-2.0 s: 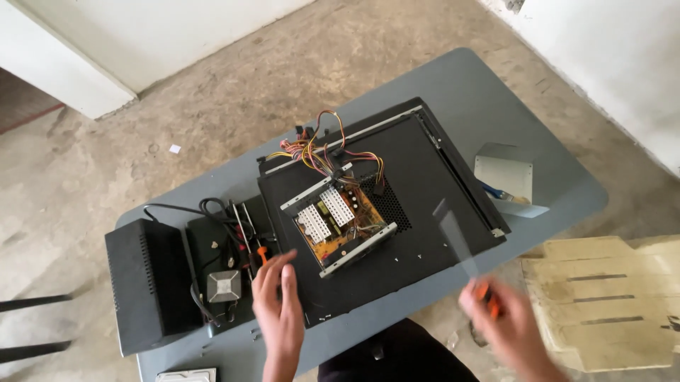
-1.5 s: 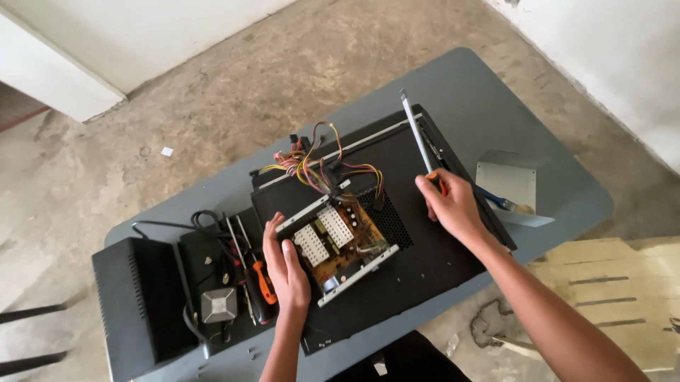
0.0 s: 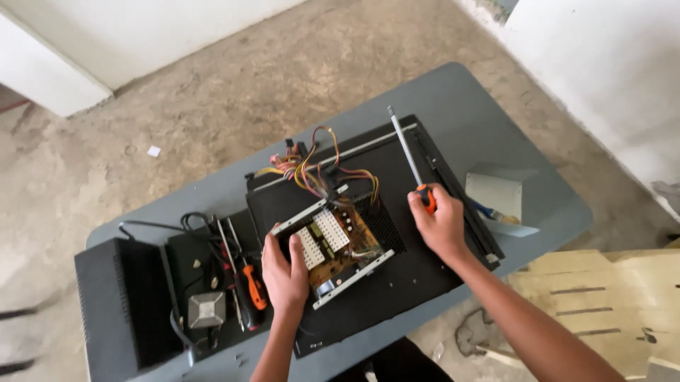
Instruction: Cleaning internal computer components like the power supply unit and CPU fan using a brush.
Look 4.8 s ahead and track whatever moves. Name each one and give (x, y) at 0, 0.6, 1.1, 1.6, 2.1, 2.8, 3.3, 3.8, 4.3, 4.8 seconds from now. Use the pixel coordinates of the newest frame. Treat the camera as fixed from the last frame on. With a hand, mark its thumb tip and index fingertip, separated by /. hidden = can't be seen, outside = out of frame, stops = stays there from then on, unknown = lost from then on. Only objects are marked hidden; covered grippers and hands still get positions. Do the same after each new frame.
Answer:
long screwdriver with orange and black handle: (414, 170) (552, 157) (490, 262) (484, 277) stops
paintbrush with blue and yellow handle: (489, 212) (489, 212) (489, 212) (489, 212) (470, 197) (415, 197) (395, 210) (345, 247) (313, 262) (541, 224)
left hand: (292, 238)/(282, 228) (292, 240)/(285, 246) (289, 240)/(283, 252) (286, 242)/(281, 245) (291, 242)/(282, 243) (291, 241)/(283, 239) (292, 241)/(269, 231) (292, 242)/(270, 233) (284, 247)/(279, 232) (274, 252)/(261, 228)
right hand: (412, 196)/(420, 204) (540, 172)/(524, 170) (486, 255)/(479, 256) (503, 201)/(501, 208) (475, 203)/(471, 199) (414, 190)/(397, 195) (389, 205)/(383, 210) (340, 244)/(337, 243) (308, 260)/(315, 261) (518, 193)/(494, 206)

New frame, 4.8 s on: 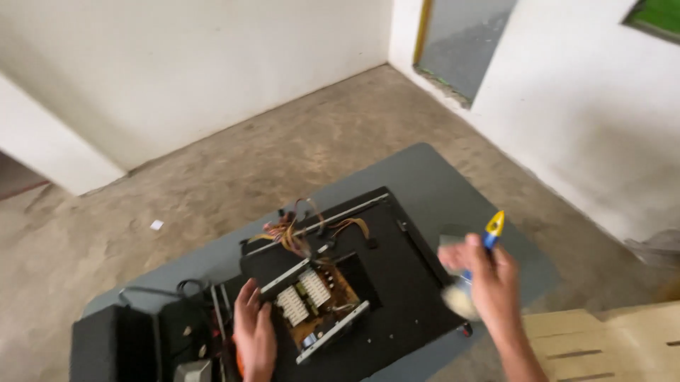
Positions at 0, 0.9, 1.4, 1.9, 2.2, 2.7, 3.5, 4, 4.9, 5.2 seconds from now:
paintbrush with blue and yellow handle: (478, 261) (494, 321) (483, 265) (374, 267) (373, 267) (484, 288) outside outside outside outside
left hand: (266, 303)/(255, 282) (273, 270)/(277, 265) (268, 298)/(260, 285) (311, 293)/(297, 260) (312, 296)/(296, 260) (261, 321)/(256, 297) outside outside (308, 339)/(301, 321) (307, 336)/(306, 318)
right hand: (463, 238)/(449, 251) (478, 314)/(494, 335) (483, 252)/(460, 260) (364, 261)/(364, 276) (365, 262)/(363, 277) (471, 273)/(468, 297) unknown

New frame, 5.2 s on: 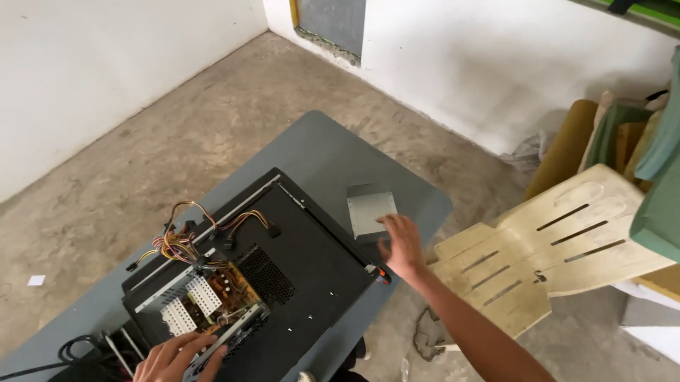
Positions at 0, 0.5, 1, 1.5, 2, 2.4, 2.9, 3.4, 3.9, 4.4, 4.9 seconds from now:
paintbrush with blue and yellow handle: (305, 378) (305, 378) (305, 378) (305, 378) (305, 378) (305, 378) (305, 378) outside (333, 364) (285, 282) (273, 284)
grey metal power supply cover: (372, 212) (411, 205) (446, 262) (390, 202) (375, 218) (375, 227) stops
black cooling fan: hidden hidden hidden (204, 336) (200, 335) (187, 315) (207, 293) (202, 302) (203, 300) (211, 299) (206, 303)
left hand: (224, 352)/(220, 334) (224, 350)/(218, 330) (233, 338)/(221, 320) (191, 346)/(196, 324) (186, 344)/(191, 334) (176, 307)/(179, 303) (192, 298)/(185, 278) (180, 295)/(178, 281) (184, 294)/(186, 278) (188, 293)/(195, 275) (188, 297)/(195, 274)
right hand: (384, 238)/(378, 225) (420, 217)/(426, 208) (525, 217)/(501, 233) (385, 218)/(410, 220) (388, 246)/(384, 229) (395, 230)/(396, 226) (345, 351)/(346, 349) outside (336, 381)/outside (237, 303)/(229, 290) (230, 296)/(222, 287)

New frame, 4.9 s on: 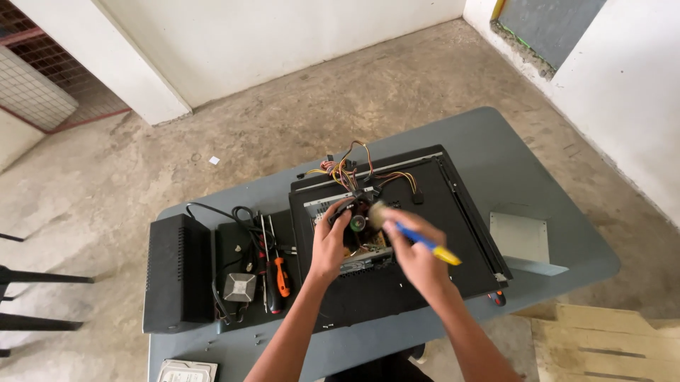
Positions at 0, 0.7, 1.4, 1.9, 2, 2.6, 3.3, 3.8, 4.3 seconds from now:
paintbrush with blue and yellow handle: (414, 237) (405, 238) (393, 230) (406, 231) (413, 227) (438, 217) (420, 216) (431, 218) (425, 209)
black cooling fan: (357, 223) (362, 227) (357, 237) (355, 228) (355, 225) (354, 223) (346, 232) (346, 227) (363, 238)
left hand: (349, 211)/(356, 197) (349, 213)/(359, 200) (344, 211)/(358, 204) (335, 209)/(347, 201) (331, 210)/(343, 202) (329, 205)/(343, 201) (319, 201)/(338, 214) (326, 198)/(337, 206) (388, 240)/(371, 230)
right hand: (387, 225)/(383, 215) (377, 227)/(372, 213) (372, 225)/(367, 225) (374, 233)/(368, 229) (386, 226)/(382, 220) (405, 219)/(400, 213) (392, 217)/(382, 218) (403, 223)/(395, 225) (401, 207)/(395, 217)

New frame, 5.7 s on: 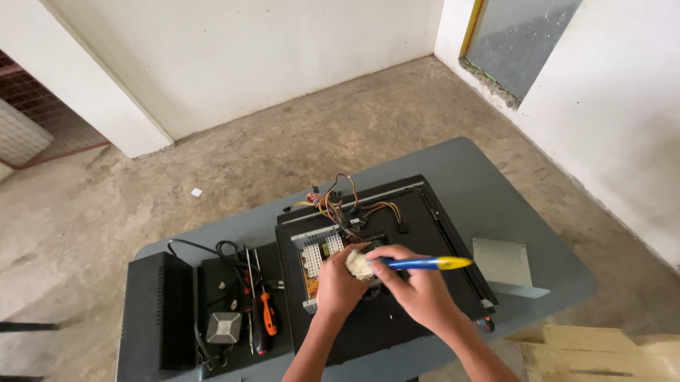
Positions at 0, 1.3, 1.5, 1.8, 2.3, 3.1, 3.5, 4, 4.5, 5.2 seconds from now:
paintbrush with blue and yellow handle: (409, 263) (410, 269) (468, 246) (433, 240) (404, 250) (378, 268) (385, 257) (377, 276) (403, 242) (384, 274)
black cooling fan: (368, 272) (372, 263) (366, 262) (378, 281) (368, 288) (359, 285) stops
left hand: (371, 272)/(367, 246) (366, 277)/(368, 243) (370, 274)/(368, 247) (365, 289)/(363, 287) (378, 314)/(348, 306) (377, 309)/(362, 262) (381, 311)/(361, 262) (383, 312)/(364, 260) stops
right hand: (377, 265)/(371, 256) (391, 263)/(386, 257) (430, 237)/(423, 232) (405, 243)/(395, 249) (386, 256)/(391, 271) (360, 275)/(369, 288) (364, 266)/(369, 270) (361, 283)/(360, 286) (378, 254)/(384, 266) (362, 279)/(366, 279)

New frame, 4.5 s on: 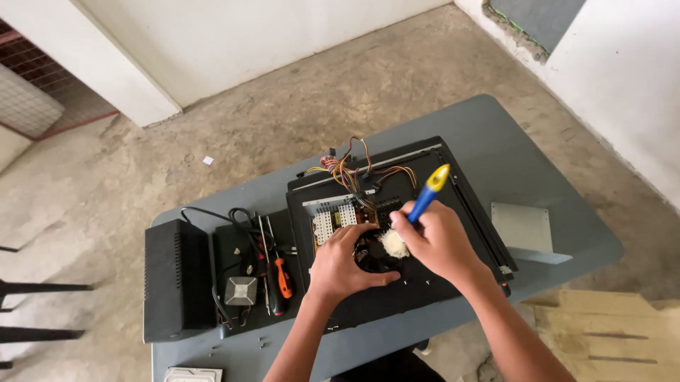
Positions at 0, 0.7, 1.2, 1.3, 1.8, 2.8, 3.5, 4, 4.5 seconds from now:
paintbrush with blue and yellow handle: (418, 209) (398, 241) (433, 223) (413, 226) (412, 222) (456, 225) (453, 187) (448, 189) (448, 190)
left hand: (395, 277)/(374, 226) (397, 280)/(378, 227) (401, 276)/(377, 224) (399, 277)/(374, 219) (397, 274)/(371, 218) (398, 269)/(373, 222) (399, 264)/(378, 223) (397, 261)/(376, 222) (389, 239)/(379, 225)
right hand: (391, 222)/(397, 234) (375, 247)/(378, 247) (404, 226)/(407, 224) (390, 227)/(391, 225) (393, 229)/(402, 245) (428, 226)/(418, 228) (441, 186)/(447, 204) (436, 191)/(443, 211) (440, 188)/(438, 208)

